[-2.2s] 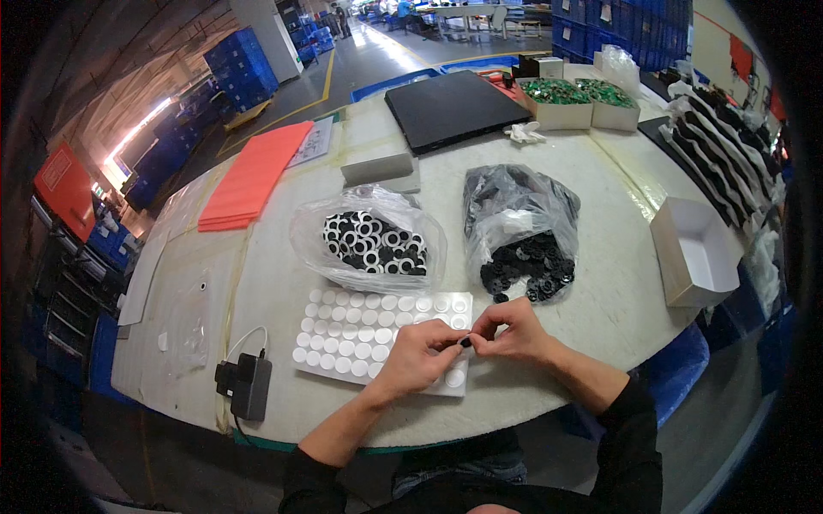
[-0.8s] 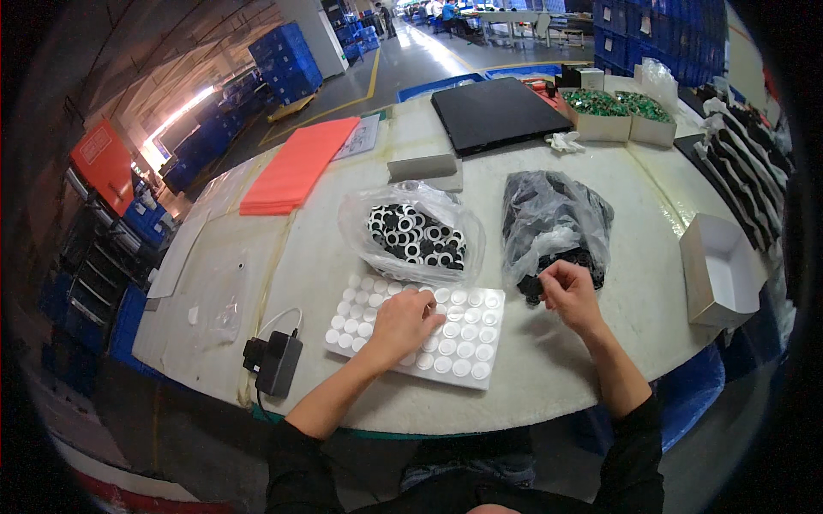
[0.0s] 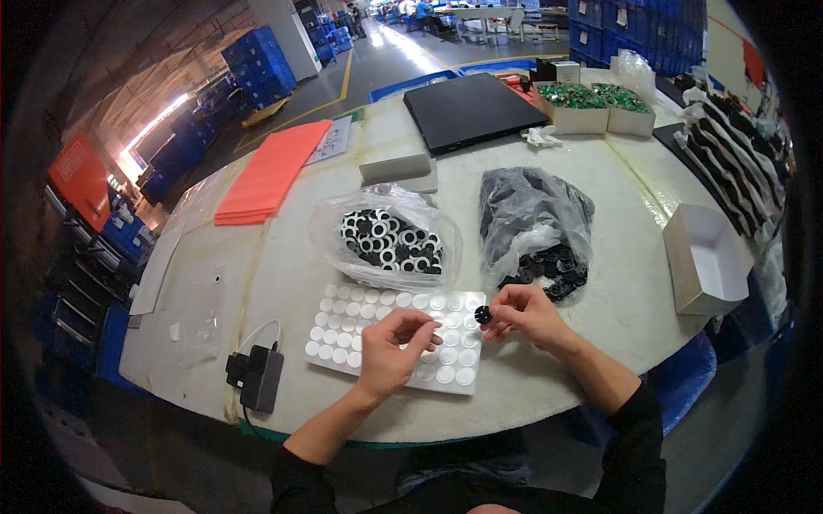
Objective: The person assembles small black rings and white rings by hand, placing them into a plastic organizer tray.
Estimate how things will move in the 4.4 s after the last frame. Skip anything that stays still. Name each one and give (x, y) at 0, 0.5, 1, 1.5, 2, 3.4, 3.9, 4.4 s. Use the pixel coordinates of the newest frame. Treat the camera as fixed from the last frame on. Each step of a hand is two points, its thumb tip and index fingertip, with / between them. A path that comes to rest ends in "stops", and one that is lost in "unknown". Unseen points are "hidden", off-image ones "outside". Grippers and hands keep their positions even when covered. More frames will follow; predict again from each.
small black plastic disc: (482, 314) (476, 323) (477, 323) (480, 323) (475, 335) (454, 313) hidden hidden
white adhesive ring: hidden (478, 327) (477, 324) (480, 323) (475, 335) (454, 313) hidden hidden
left hand: (429, 325)/(431, 323) (470, 324)/(470, 320) (469, 321)/(472, 316) (474, 324)/(477, 318) (470, 335)/(477, 325) (449, 313)/(451, 310) (385, 221)/(380, 218) (423, 309)/(415, 304)
right hand: (492, 309)/(492, 312) (487, 317)/(484, 322) (486, 329)/(483, 322) (486, 320)/(487, 319) (483, 334)/(486, 333) (540, 267)/(545, 268) (529, 271)/(529, 264) (507, 290)/(506, 288)

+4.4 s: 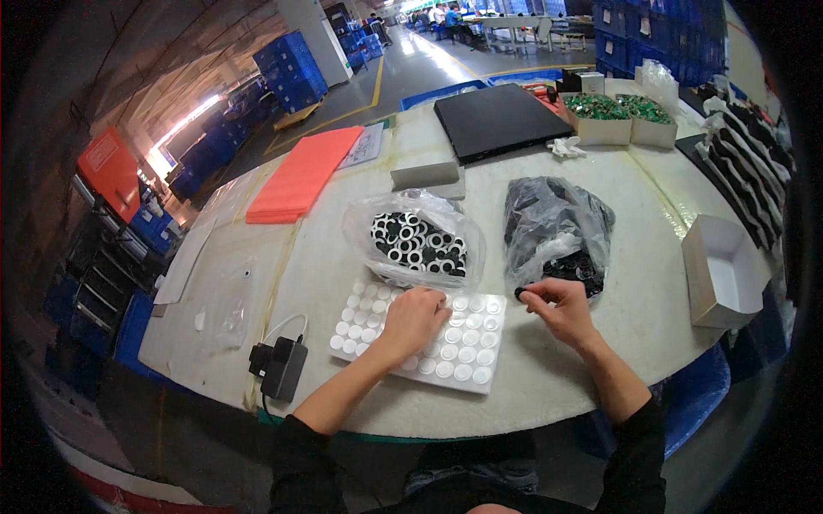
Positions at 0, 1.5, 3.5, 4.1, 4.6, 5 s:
small black plastic disc: (521, 294) (493, 322) (493, 335) hidden hidden hidden
left hand: (445, 310)/(438, 305) (484, 321)/(486, 319) (487, 328)/(491, 326) (424, 220)/(417, 221) (411, 348)/(407, 340) (407, 369)/(405, 356)
right hand: (527, 295)/(526, 293) (504, 324)/(497, 323) (503, 333)/(503, 337) (576, 292)/(575, 284) (549, 298)/(552, 294) (539, 318)/(543, 314)

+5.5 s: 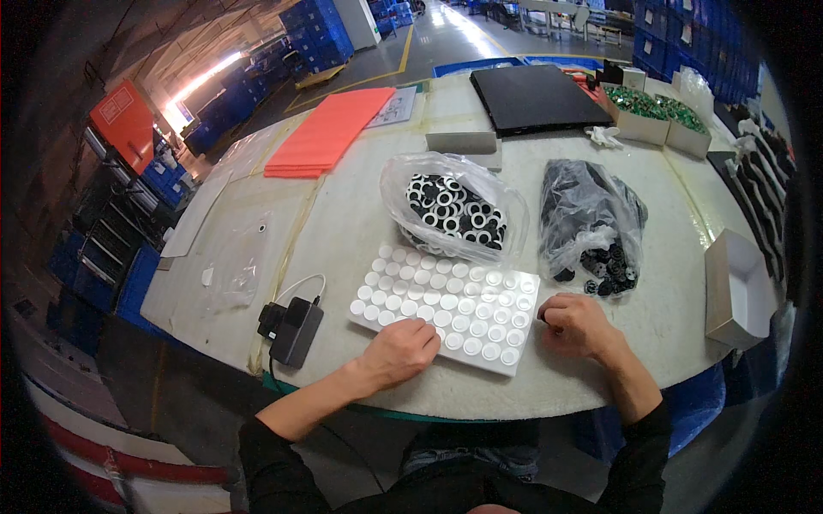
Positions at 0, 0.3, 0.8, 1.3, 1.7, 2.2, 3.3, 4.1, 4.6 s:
small black plastic disc: (540, 317) (553, 288) (506, 275) (508, 292) (492, 300) (495, 303) (497, 313) stops
white adhesive ring: hidden (423, 313) (460, 267) (495, 299) (492, 301) (496, 306) stops
left hand: (427, 348)/(425, 345) (415, 313)/(415, 310) (451, 265)/(453, 262) (485, 297)/(488, 294) (484, 299)/(485, 295) (487, 309)/(485, 299) (491, 315)/(497, 304) stops
right hand: (550, 337)/(556, 327) (551, 300)/(560, 305) (535, 283)/(538, 276) (517, 294)/(514, 289) (501, 306)/(496, 301) (506, 304)/(499, 299) (505, 312)/(509, 310) stops

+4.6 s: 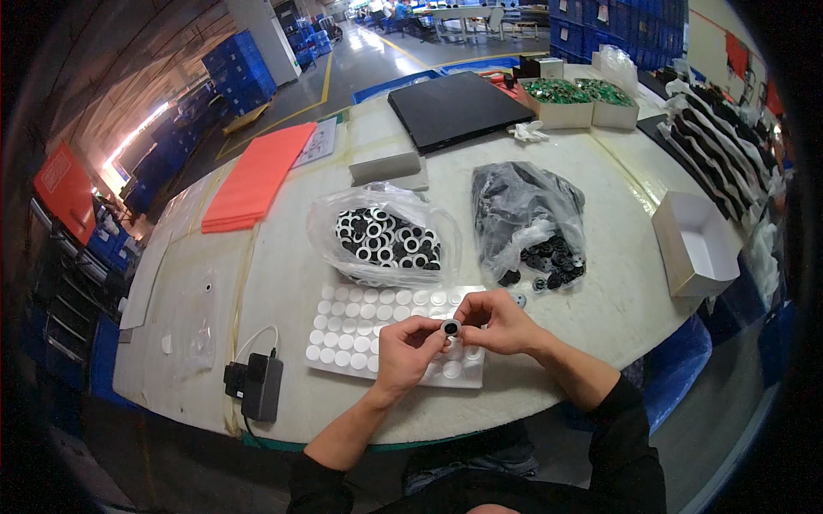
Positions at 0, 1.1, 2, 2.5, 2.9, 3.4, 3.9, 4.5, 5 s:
left hand: (443, 331)/(447, 325) (367, 220)/(362, 210) (399, 355)/(395, 353) (420, 323)/(423, 318) (445, 323)/(445, 316) (446, 324)/(447, 315) (451, 336)/(451, 325) (447, 328)/(450, 311) (451, 331)/(460, 319)
right hand: (458, 334)/(458, 329) (507, 281)/(508, 278) (465, 333)/(462, 324) (465, 320)/(461, 317) (466, 322)/(458, 321) (466, 325)/(457, 321) (459, 335)/(457, 334) (459, 324)/(457, 325) (464, 326)/(465, 328)

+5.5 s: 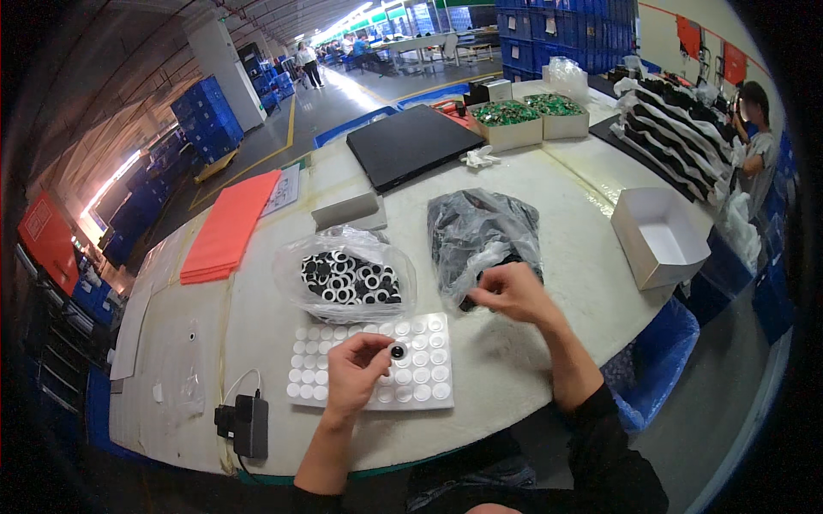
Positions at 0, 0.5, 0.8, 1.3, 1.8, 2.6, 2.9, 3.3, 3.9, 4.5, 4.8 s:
small black plastic disc: hidden hidden (500, 276) (434, 349) (429, 345) (429, 340) (432, 348) (435, 345) (436, 354) (437, 354) (436, 364)
white adhesive ring: hidden hidden hidden hidden hidden (429, 344) (432, 349) (435, 345) (436, 355) (437, 354) (436, 365)
left hand: (392, 352)/(393, 341) (325, 258)/(327, 254) (380, 352)/(371, 347) (383, 364)/(377, 361) (371, 352)/(373, 349) (421, 346)/(419, 340) (422, 348)/(422, 341) (431, 352)/(431, 339) (427, 356)/(435, 341) (426, 348)/(428, 350) (432, 359)/(431, 358)
right hand: (475, 294)/(485, 297) (500, 303)/(501, 293) (506, 284)/(508, 276) (441, 348)/(442, 343) (438, 342)/(438, 341) (440, 342)/(436, 340) (441, 346)/(438, 345) (441, 341)/(443, 342) (442, 354)/(445, 357) (444, 352)/(440, 351) (441, 360)/(442, 363)

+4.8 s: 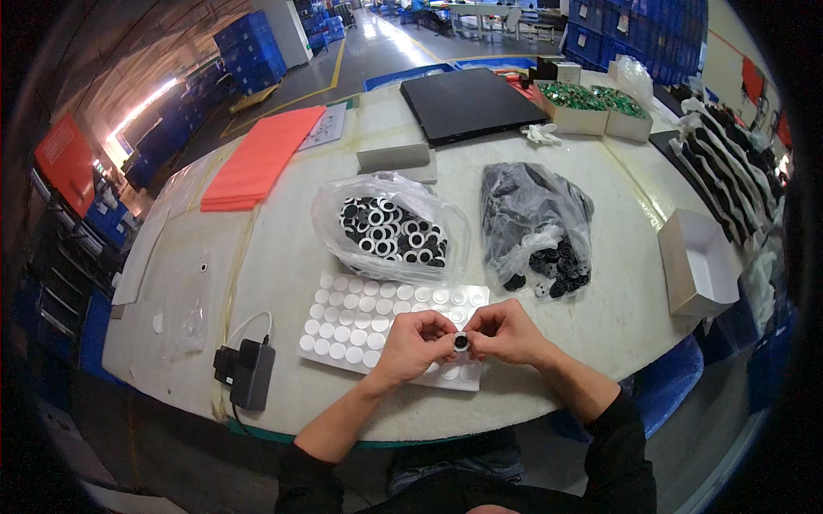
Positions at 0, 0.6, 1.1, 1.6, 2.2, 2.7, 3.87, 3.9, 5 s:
small black plastic disc: (460, 342) (435, 322) hidden hidden hidden hidden hidden hidden hidden
white adhesive ring: (460, 343) (435, 322) hidden hidden hidden hidden hidden hidden hidden
small black plastic disc: hidden hidden hidden hidden (529, 257) (461, 314) (458, 335) stops
left hand: (458, 336)/(456, 334) (430, 322)/(429, 318) (378, 220)/(375, 218) (391, 313)/(392, 304) (407, 313)/(399, 308) (430, 318)/(432, 316) (452, 338)/(453, 326) (452, 339)/(453, 325) (444, 333)/(442, 332)
right hand: (467, 338)/(466, 342) (539, 255)/(542, 257) (519, 284)/(525, 277) (525, 285)/(533, 272) (535, 258)/(535, 257) (472, 316)/(465, 307) (465, 335)/(464, 331) (465, 336)/(464, 332) (485, 338)/(474, 328)

